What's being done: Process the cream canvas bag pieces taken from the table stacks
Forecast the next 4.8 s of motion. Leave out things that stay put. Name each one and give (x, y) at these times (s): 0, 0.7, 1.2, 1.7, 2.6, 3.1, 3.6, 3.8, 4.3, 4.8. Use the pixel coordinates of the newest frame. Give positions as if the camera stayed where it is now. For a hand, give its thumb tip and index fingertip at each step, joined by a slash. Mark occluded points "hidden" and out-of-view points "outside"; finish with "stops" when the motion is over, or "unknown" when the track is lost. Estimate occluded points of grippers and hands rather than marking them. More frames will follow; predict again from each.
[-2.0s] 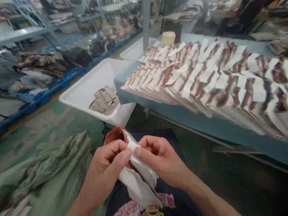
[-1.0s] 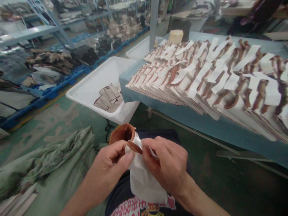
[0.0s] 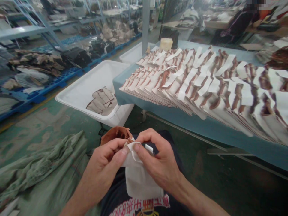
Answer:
cream canvas bag piece with brown lining: (135, 166) (135, 170) (135, 170) (134, 167) (138, 169) (143, 176) (139, 176) (139, 170) (133, 164) (120, 162)
white fabric strap: (143, 148) (139, 157) (134, 151) (136, 152) (147, 163) (153, 172) (149, 166) (141, 151) (139, 158) (128, 165)
left hand: (131, 147)/(136, 151) (129, 148)/(136, 149) (126, 148)/(133, 150) (131, 154)/(133, 160) (129, 153)/(135, 157) (140, 158)/(144, 168) (144, 152)/(134, 165) (135, 140)/(128, 152) (129, 127)/(122, 140) (123, 133)/(107, 148)
right hand: (136, 144)/(137, 147) (132, 146)/(136, 152) (133, 145)/(134, 150) (134, 148)/(136, 153) (128, 161)/(145, 152) (148, 161)/(141, 159) (147, 147)/(146, 160) (150, 166)/(152, 172) unknown

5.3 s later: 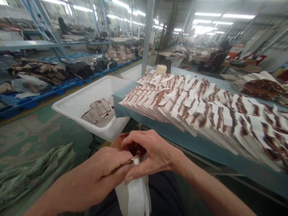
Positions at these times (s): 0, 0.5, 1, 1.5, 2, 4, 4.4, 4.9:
cream canvas bag piece with brown lining: (126, 186) (123, 187) (125, 188) (127, 189) (130, 183) (92, 112) (100, 116) (100, 116)
white fabric strap: (136, 192) (129, 194) (136, 194) (140, 196) (143, 197) (92, 97) hidden hidden
cream canvas bag piece with brown lining: (127, 97) (127, 97) (127, 97) (127, 97) (127, 97) (127, 97) (127, 97) (111, 96)
left hand: (134, 162)/(124, 184) (129, 161)/(118, 173) (134, 157)/(133, 169) (132, 157)/(141, 162) (133, 171)/(144, 167) (80, 83)/(74, 89) (116, 99)/(115, 103) (90, 88)/(94, 89)
right hand: (115, 188)/(121, 155) (120, 178)/(144, 167) (137, 162)/(149, 169) (144, 166)/(151, 171) (145, 155)/(146, 174) (128, 111)/(130, 119) (124, 104)/(125, 107) (135, 96)/(134, 97)

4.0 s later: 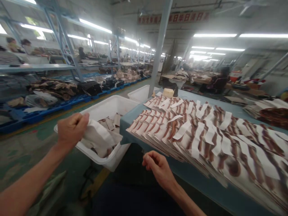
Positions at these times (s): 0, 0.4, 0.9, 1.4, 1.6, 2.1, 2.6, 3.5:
cream canvas bag piece with brown lining: (95, 138) (102, 139) stops
cream canvas bag piece with brown lining: (135, 124) (135, 124) (120, 126) (119, 179) (132, 202) outside outside outside
left hand: (90, 115)/(83, 123) (124, 126)/(123, 130) (99, 117)/(103, 117) (116, 169)/(119, 179) (138, 196)/(142, 203) outside outside outside
right hand: (141, 154)/(143, 161) (134, 135)/(134, 137) (145, 124)/(144, 125) (135, 189)/(139, 166) (160, 206)/(154, 199) outside outside outside

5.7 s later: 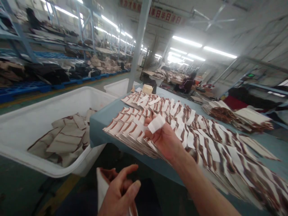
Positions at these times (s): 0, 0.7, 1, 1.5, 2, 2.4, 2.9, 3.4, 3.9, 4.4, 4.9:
cream canvas bag piece with brown lining: (108, 189) outside outside outside hidden hidden outside outside outside outside outside
white fabric strap: (156, 124) outside outside outside outside outside outside outside outside outside outside
left hand: (136, 177)/(135, 169) outside outside outside outside outside outside outside outside outside outside
right hand: (152, 116)/(149, 121) outside outside outside outside outside outside outside outside outside outside

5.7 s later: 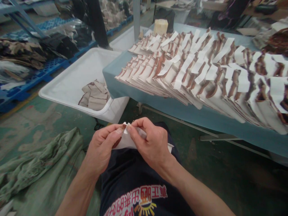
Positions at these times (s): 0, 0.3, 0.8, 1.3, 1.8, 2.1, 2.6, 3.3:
cream canvas bag piece with brown lining: (129, 139) (129, 138) (131, 140) (138, 164) (137, 185) (133, 188) (132, 183) (130, 177)
white fabric strap: (139, 132) (139, 133) (131, 133) (147, 161) (148, 178) (144, 185) (142, 191) (142, 172)
left hand: (125, 129)/(128, 132) (129, 132)/(129, 133) (123, 137)/(127, 140) (129, 145)/(130, 154) (127, 156)/(137, 162) (123, 165)/(133, 171) (136, 164)/(117, 174) (121, 144)/(127, 150)
right hand: (129, 126)/(131, 129) (128, 126)/(131, 130) (125, 131)/(137, 135) (127, 134)/(141, 144) (125, 180)/(126, 142) (129, 169)/(151, 157) (125, 178)/(151, 166) (134, 148)/(145, 148)

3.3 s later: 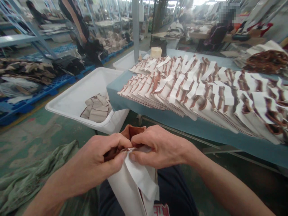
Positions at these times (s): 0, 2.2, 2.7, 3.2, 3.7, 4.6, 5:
cream canvas bag piece with brown lining: (131, 183) (135, 180) (142, 175) (128, 169) (149, 170) (157, 156) (145, 157)
white fabric strap: (142, 178) (150, 187) (139, 198) (114, 179) (128, 181) (127, 138) (126, 125)
right hand: (135, 156)/(145, 156) (146, 160)/(146, 166) (152, 156)/(155, 165) (151, 152)/(153, 155) (144, 138)/(158, 146) (166, 115)/(172, 127) (152, 130)/(164, 136)

